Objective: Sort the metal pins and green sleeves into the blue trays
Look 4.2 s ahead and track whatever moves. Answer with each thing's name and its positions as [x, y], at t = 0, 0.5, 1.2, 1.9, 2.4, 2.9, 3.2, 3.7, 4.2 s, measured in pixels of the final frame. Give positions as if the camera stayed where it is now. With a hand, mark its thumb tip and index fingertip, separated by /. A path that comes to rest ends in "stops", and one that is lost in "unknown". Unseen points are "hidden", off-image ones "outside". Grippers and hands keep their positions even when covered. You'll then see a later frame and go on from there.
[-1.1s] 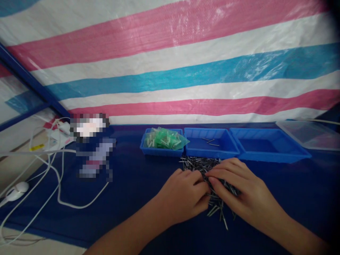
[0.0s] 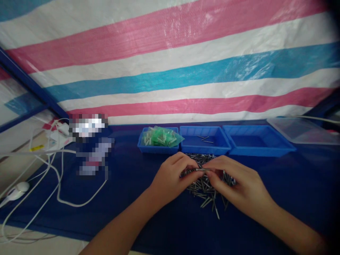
thin metal pin: [202, 170] [215, 139] hidden hidden hidden hidden hidden hidden hidden
left hand: [203, 175]/[198, 172] [197, 168]/[198, 160] [203, 199]/[200, 194] [197, 165]/[197, 169] [202, 171]/[204, 172] [200, 170]/[199, 169] [199, 169]/[198, 168] [204, 192]/[203, 186] [204, 199]/[200, 194]
right hand: [209, 174]/[203, 172] [219, 148]/[216, 146] [208, 163]/[204, 163] [205, 170]/[203, 166] [205, 171]/[204, 171] [207, 171]/[202, 168] [207, 168]/[199, 165] [218, 145]/[218, 139] [207, 165]/[203, 160]

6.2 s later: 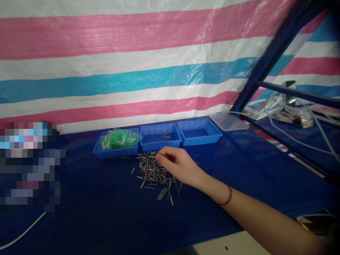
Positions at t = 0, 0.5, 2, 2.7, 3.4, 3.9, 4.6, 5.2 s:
right hand: [157, 158]/[160, 165] [157, 155]/[155, 160] [166, 146]/[162, 140] [158, 160]/[153, 162] [151, 166]/[152, 166] [155, 162]/[150, 161] [164, 143]/[166, 137] [164, 149]/[163, 146]

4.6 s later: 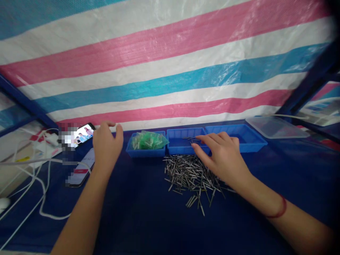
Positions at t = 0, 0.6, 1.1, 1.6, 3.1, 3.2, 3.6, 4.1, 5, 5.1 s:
left hand: [120, 128]/[115, 127] [103, 129]/[86, 128] [105, 130]/[86, 130] [119, 118]/[109, 110] unknown
right hand: [194, 146]/[196, 140] [195, 152]/[193, 149] [193, 154]/[192, 156] [193, 170]/[190, 172] [184, 179]/[178, 180] [184, 179]/[179, 181] [184, 179]/[184, 184] [188, 168]/[184, 171] [193, 156]/[192, 157] [193, 158]/[191, 159]

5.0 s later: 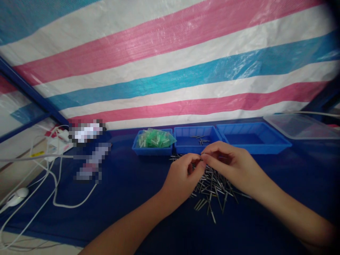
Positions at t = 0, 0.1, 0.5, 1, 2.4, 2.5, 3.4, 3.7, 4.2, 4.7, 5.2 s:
thin metal pin: [201, 157] [200, 159] [197, 155] [204, 136] hidden hidden hidden hidden hidden hidden hidden
left hand: [204, 163]/[206, 165] [205, 164]/[206, 166] [197, 159]/[193, 161] [190, 159]/[189, 152] [195, 165]/[196, 168] [194, 160]/[195, 161] [192, 158]/[196, 155] [193, 159]/[197, 158] [192, 167]/[193, 166] [200, 203]/[195, 200] [201, 183]/[199, 184]
right hand: [203, 157]/[201, 158] [203, 158]/[201, 160] [205, 157]/[200, 156] [210, 143]/[206, 143] [201, 160]/[198, 164] [198, 162]/[194, 165] [198, 159]/[195, 159] [201, 159]/[200, 157] [204, 145]/[205, 136] [206, 154]/[200, 147] [204, 159]/[197, 160]

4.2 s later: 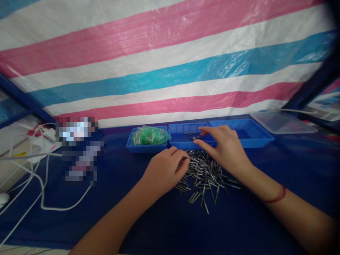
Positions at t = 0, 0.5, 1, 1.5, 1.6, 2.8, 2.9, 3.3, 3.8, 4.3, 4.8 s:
thin metal pin: hidden hidden hidden [191, 154] [189, 153] [193, 149] [196, 137] hidden hidden hidden hidden
left hand: [187, 162]/[188, 161] [195, 196]/[189, 194] [195, 177]/[194, 178] [189, 159]/[191, 158] [188, 156]/[188, 151] [192, 158]/[191, 152] [194, 163]/[193, 156] [194, 192]/[192, 187] [194, 184]/[189, 183] [187, 156]/[188, 154] [187, 152]/[188, 150]
right hand: [198, 141]/[199, 132] [200, 149]/[195, 143] [199, 154]/[192, 155] [193, 156]/[191, 157] [191, 158]/[191, 158] [199, 149]/[202, 150] [200, 144]/[202, 142] [202, 142]/[201, 137] [200, 151]/[196, 152] [194, 156]/[189, 158] [193, 157]/[189, 159]

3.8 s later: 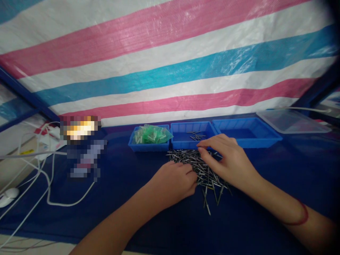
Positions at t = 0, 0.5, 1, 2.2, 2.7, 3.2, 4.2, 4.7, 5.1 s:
left hand: [196, 183]/[190, 183] [189, 155]/[190, 154] [188, 151]/[189, 149] [191, 163]/[190, 166] [194, 157]/[195, 157] [195, 158]/[195, 158] [183, 163]/[182, 167] [188, 183]/[185, 183] [192, 153]/[192, 156]
right hand: [202, 150]/[198, 151] [195, 156]/[190, 158] [194, 156]/[191, 158] [203, 147]/[198, 149] [195, 154]/[193, 156] [196, 154]/[192, 153] [203, 140]/[202, 139] [197, 156]/[192, 155] [198, 155]/[195, 154]

